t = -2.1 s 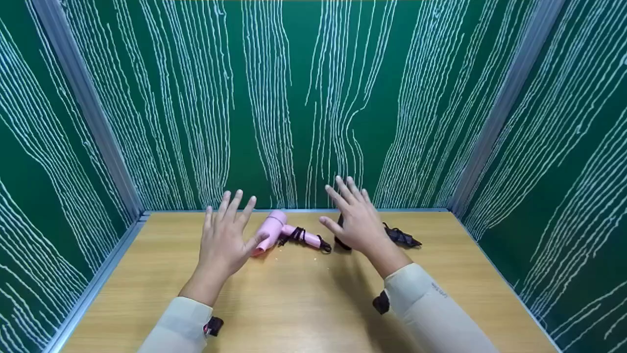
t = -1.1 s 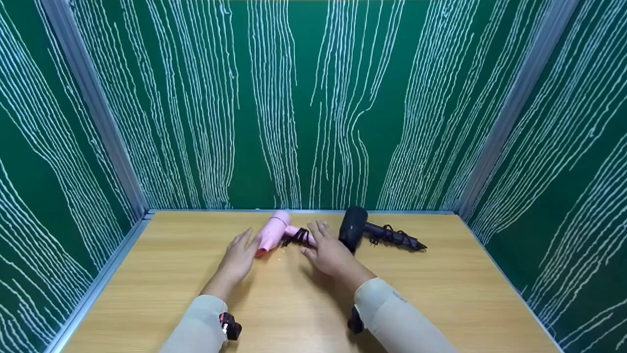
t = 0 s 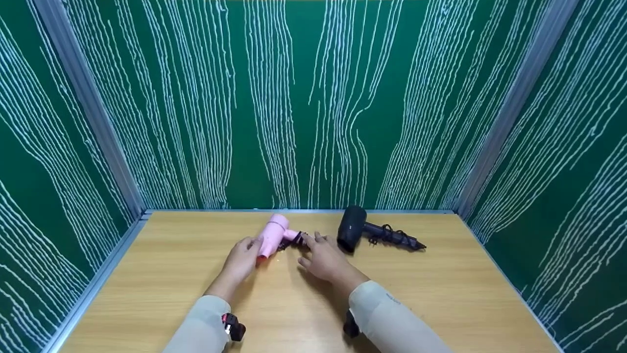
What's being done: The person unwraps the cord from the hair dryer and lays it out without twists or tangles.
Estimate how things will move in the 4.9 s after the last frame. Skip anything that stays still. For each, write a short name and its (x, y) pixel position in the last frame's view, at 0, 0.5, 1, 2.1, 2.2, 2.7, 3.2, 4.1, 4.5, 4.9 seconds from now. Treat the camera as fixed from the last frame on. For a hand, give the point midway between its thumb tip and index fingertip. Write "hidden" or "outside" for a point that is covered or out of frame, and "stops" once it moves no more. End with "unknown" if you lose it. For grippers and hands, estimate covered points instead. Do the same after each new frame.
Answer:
pink hair dryer with black cord: (280, 233) (280, 246) (282, 253) (283, 254) (283, 254) (286, 254) (288, 258) (282, 257) (278, 251) (275, 249)
left hand: (274, 237) (272, 243) (279, 252) (288, 245) (291, 245) (295, 243) (297, 245) (291, 246) (284, 241) (281, 239)
right hand: (312, 244) (314, 248) (308, 258) (313, 258) (313, 257) (318, 251) (326, 254) (328, 254) (323, 250) (317, 254)

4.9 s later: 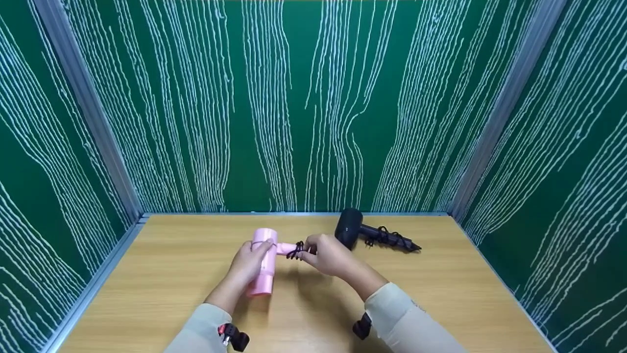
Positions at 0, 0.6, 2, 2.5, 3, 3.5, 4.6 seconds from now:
right hand: (314, 254) (308, 264) (318, 253) (323, 241) (321, 238) (317, 241) (311, 260)

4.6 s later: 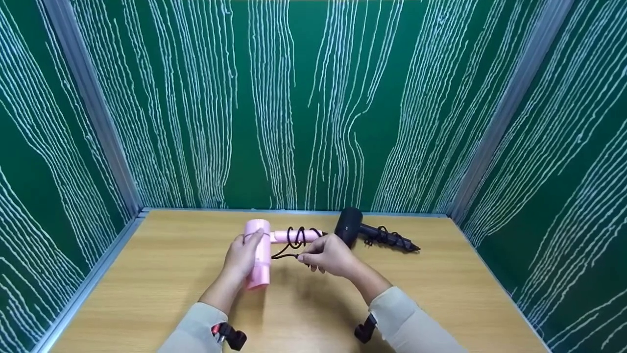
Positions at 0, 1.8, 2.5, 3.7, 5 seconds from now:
pink hair dryer with black cord: (266, 239) (272, 245) (271, 251) (258, 243) (252, 238)
left hand: (271, 231) (279, 237) (277, 243) (261, 235) (255, 232)
right hand: (311, 258) (324, 254) (331, 240) (317, 242) (318, 255)

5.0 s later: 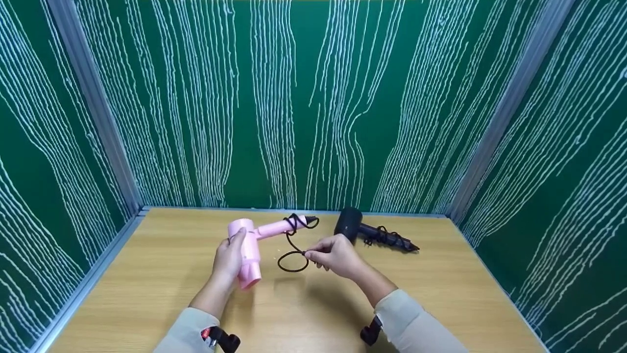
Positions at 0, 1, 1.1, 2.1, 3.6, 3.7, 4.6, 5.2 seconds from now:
pink hair dryer with black cord: (253, 236) (262, 249) (262, 250) (253, 250) (241, 237) (242, 237) (256, 247) (257, 259)
left hand: (256, 231) (268, 242) (268, 242) (258, 242) (243, 233) (245, 233) (260, 239) (264, 251)
right hand: (318, 253) (334, 247) (333, 246) (328, 234) (326, 234) (326, 235) (331, 240) (324, 231)

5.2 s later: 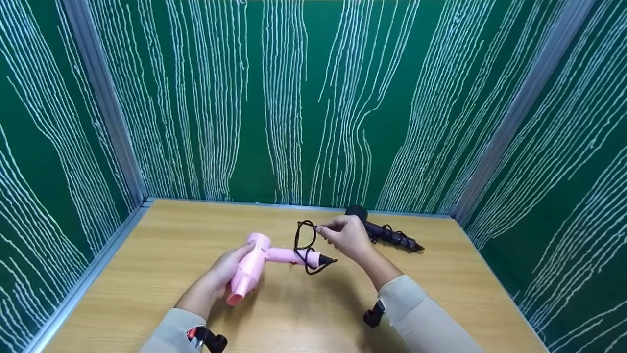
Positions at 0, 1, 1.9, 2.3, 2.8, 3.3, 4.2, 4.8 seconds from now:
pink hair dryer with black cord: (262, 254) (248, 241) (238, 235) (233, 234) (236, 230) (246, 230) (262, 250) (257, 255)
left hand: (269, 246) (251, 236) (237, 232) (232, 231) (234, 228) (248, 227) (269, 243) (266, 248)

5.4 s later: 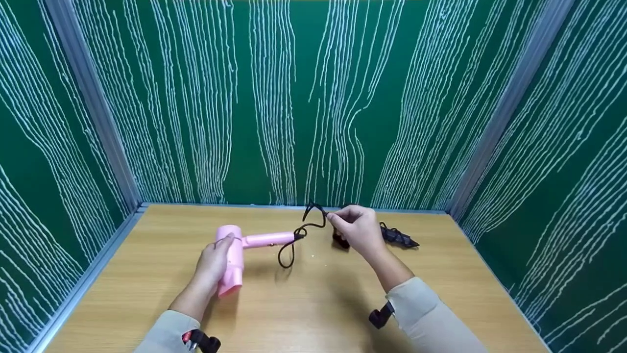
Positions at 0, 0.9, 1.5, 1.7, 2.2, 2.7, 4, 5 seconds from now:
pink hair dryer with black cord: (239, 243) (212, 238) (179, 230) (171, 229) (157, 230) (137, 233) (137, 242) (142, 244)
left hand: (242, 237) (214, 234) (177, 227) (169, 226) (153, 228) (133, 234) (131, 244) (136, 243)
right hand: (342, 216) (385, 218) (420, 218) (431, 219) (458, 218) (490, 221) (480, 254) (470, 255)

